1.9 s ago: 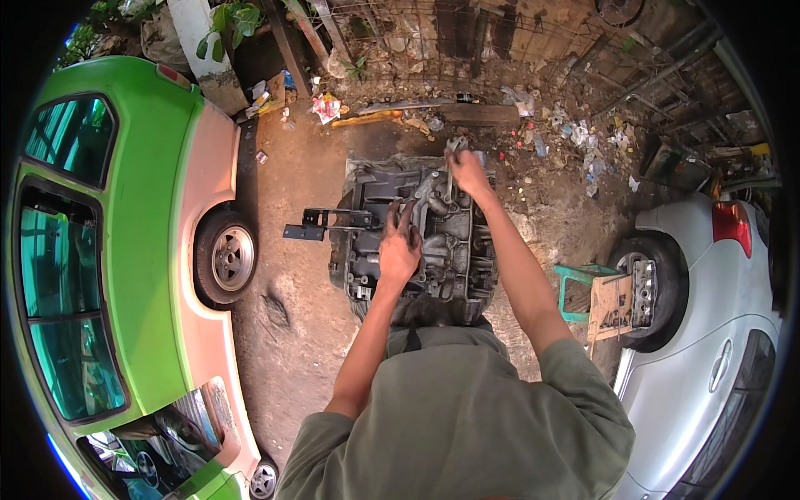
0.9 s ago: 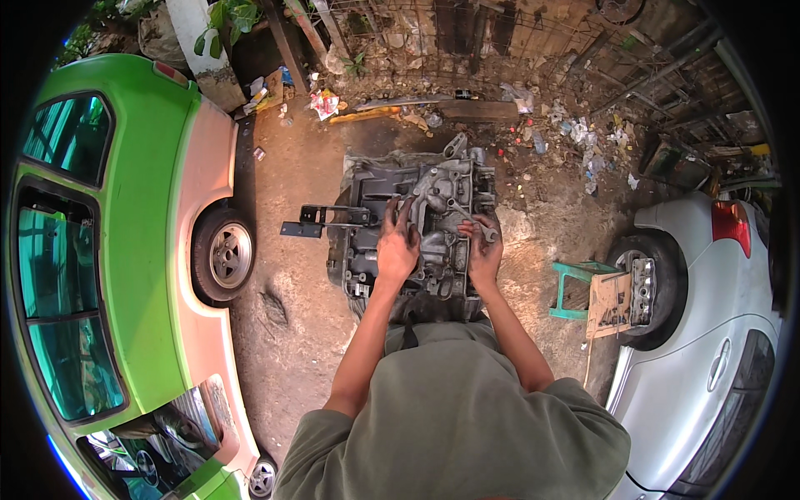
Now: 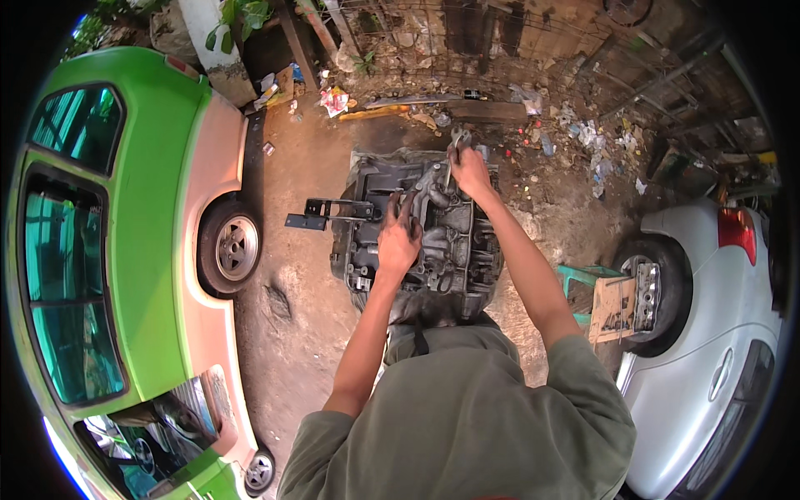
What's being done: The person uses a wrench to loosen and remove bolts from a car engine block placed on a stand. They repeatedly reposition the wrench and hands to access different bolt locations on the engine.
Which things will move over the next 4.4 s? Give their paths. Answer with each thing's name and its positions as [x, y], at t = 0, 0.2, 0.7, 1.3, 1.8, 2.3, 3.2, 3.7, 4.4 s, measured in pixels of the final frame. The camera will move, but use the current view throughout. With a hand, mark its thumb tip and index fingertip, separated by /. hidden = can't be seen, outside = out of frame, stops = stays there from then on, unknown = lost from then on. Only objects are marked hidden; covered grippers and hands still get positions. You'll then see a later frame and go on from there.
silver metal wrench: [451, 165] [465, 147] [487, 208] [473, 208] [470, 185] [445, 153] [480, 216] [468, 216] [445, 146]
left hand: [414, 222]/[412, 192] [413, 216]/[409, 187] [408, 218]/[386, 194] [405, 225]/[382, 204] [400, 232]/[380, 215] [402, 236]/[385, 228] stops
right hand: [451, 146]/[459, 154] [470, 137]/[470, 141] [493, 208]/[487, 202] [476, 207]/[468, 204] [476, 176]/[475, 180] [439, 137]/[443, 144] [479, 223]/[473, 214] [469, 224]/[467, 213] [441, 125]/[447, 138]

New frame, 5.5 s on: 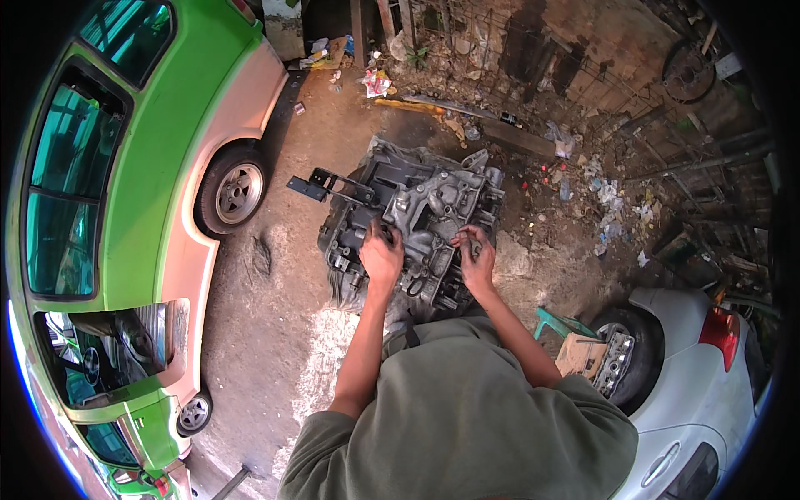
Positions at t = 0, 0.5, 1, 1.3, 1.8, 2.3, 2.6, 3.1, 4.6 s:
silver metal wrench: [465, 232] [453, 178] [459, 202] [453, 205] [469, 187] [474, 197] [474, 216] [461, 248] [466, 212]
right hand: [463, 233]/[462, 231] [452, 146]/[461, 163] [450, 202]/[462, 195] [451, 219]/[456, 205] [464, 186]/[464, 179] [493, 174]/[483, 186] [493, 202]/[476, 214] [475, 245]/[460, 248] [484, 196]/[473, 207]

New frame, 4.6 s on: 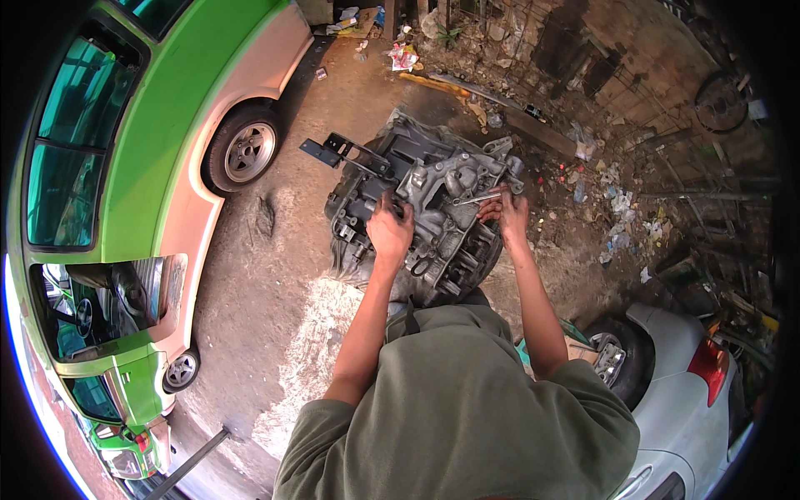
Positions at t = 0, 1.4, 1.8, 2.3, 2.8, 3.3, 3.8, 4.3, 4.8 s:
silver metal wrench: [481, 197] [478, 181] [484, 183] [476, 205] [498, 208] [535, 297] [562, 353] [565, 398] [559, 433]
small dark bolt: hidden hidden hidden hidden [454, 230] [488, 281] [521, 339] [541, 383] [536, 415]
left hand: [403, 204]/[391, 189] [411, 211]/[398, 189] [415, 213]/[402, 189] [449, 227]/[446, 205] [457, 235]/[452, 228] [489, 289]/[487, 285] [518, 346]/[518, 342] [538, 389]/[537, 385] [533, 421]/[533, 416]
right hand: [503, 185]/[489, 194] [479, 195]/[481, 177] [486, 190]/[485, 177] [457, 215]/[457, 209] [472, 224]/[475, 211] [516, 293]/[516, 282] [549, 346]/[552, 338] [555, 392]/[559, 383] [554, 426]/[559, 420]

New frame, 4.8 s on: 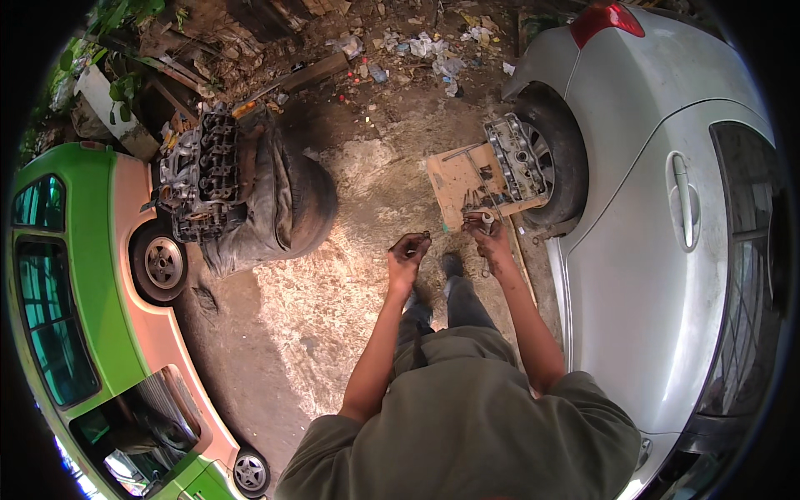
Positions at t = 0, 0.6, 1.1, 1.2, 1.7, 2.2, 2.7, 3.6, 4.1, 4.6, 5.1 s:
silver metal wrench: [488, 230] [515, 203] [501, 198] [500, 200] [506, 202] [505, 198] [415, 201] [258, 220] [210, 164] stops
small dark bolt: [425, 234] [469, 215] [474, 203] [474, 203] hidden hidden hidden hidden hidden hidden hidden
left hand: [429, 243]/[426, 238] [473, 219]/[469, 218] [482, 203]/[480, 199] [481, 203]/[479, 200] [482, 196]/[483, 192] [493, 204]/[493, 203] [391, 212]/[394, 211] [248, 223]/[252, 222] [194, 191]/[199, 188] [194, 184]/[195, 174] [206, 187]/[208, 169]
right hand: [467, 227]/[468, 216] [500, 205]/[503, 202] [495, 201]/[498, 197] [494, 203]/[497, 198] [506, 192]/[501, 198] [526, 174]/[509, 175] [426, 187]/[419, 189] [263, 223]/[254, 212] [220, 163]/[214, 158] [222, 172]/[218, 165] [222, 183]/[217, 169]

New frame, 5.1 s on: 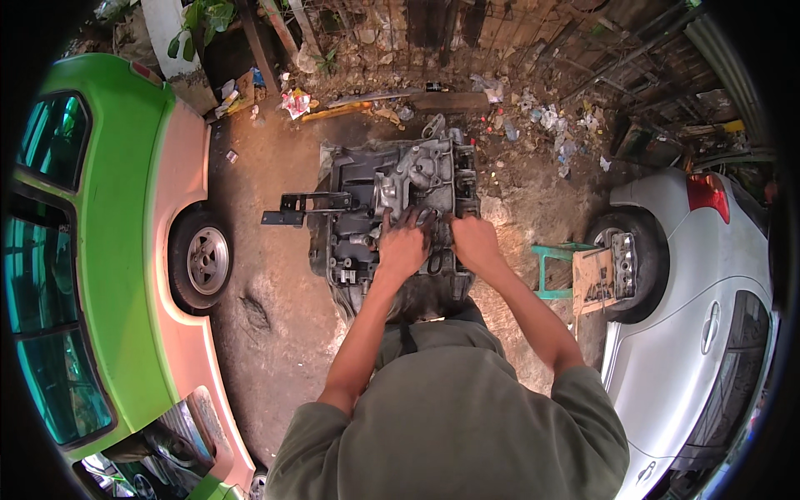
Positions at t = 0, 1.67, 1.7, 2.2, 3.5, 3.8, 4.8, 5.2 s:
silver metal wrench: [444, 219] [443, 212] [443, 210] [441, 200] [448, 226] [448, 226] [448, 200] [451, 214]
left hand: [425, 238]/[432, 214] [422, 241]/[428, 222] [422, 240]/[428, 221] [405, 219]/[408, 211] stops
right hand: [458, 244]/[451, 222] [457, 216]/[453, 206] [456, 211]/[453, 199] [444, 200]/[444, 185] [465, 252]/[450, 225] [467, 248]/[456, 229] [455, 200]/[456, 187] [467, 238]/[453, 210]

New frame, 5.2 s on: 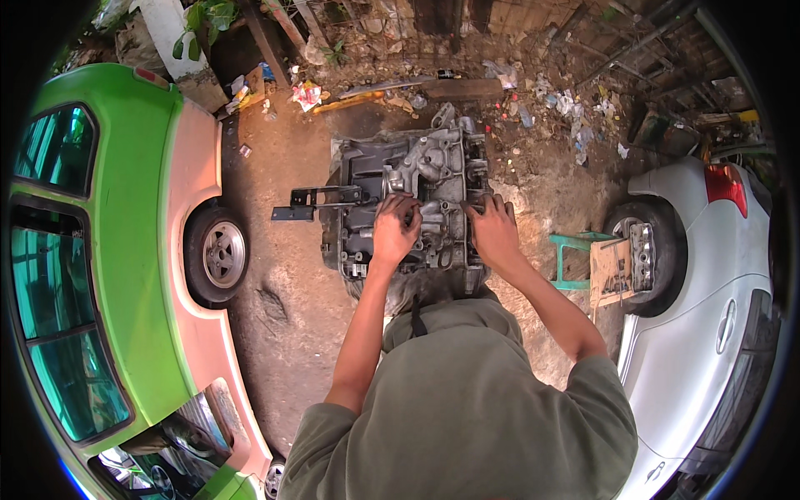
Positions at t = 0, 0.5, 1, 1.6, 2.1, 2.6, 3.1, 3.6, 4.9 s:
silver metal wrench: [462, 206] [459, 215] [446, 184] [470, 200] [462, 208] [447, 187] [460, 175] [465, 216] [459, 225]
left hand: [416, 210]/[416, 203] [415, 211]/[417, 203] [415, 211]/[416, 202] [414, 210]/[416, 203] [416, 210]/[418, 203] [415, 212]/[416, 203] [415, 212]/[417, 206] [419, 226]/[424, 219] [414, 215]/[420, 206]
right hand: [479, 230]/[464, 201] [483, 240]/[466, 217] [461, 172]/[441, 172] [478, 216]/[462, 193] [480, 233]/[465, 205] [456, 176]/[442, 176] [489, 188]/[465, 168] [476, 242]/[464, 207] [467, 253]/[463, 214]

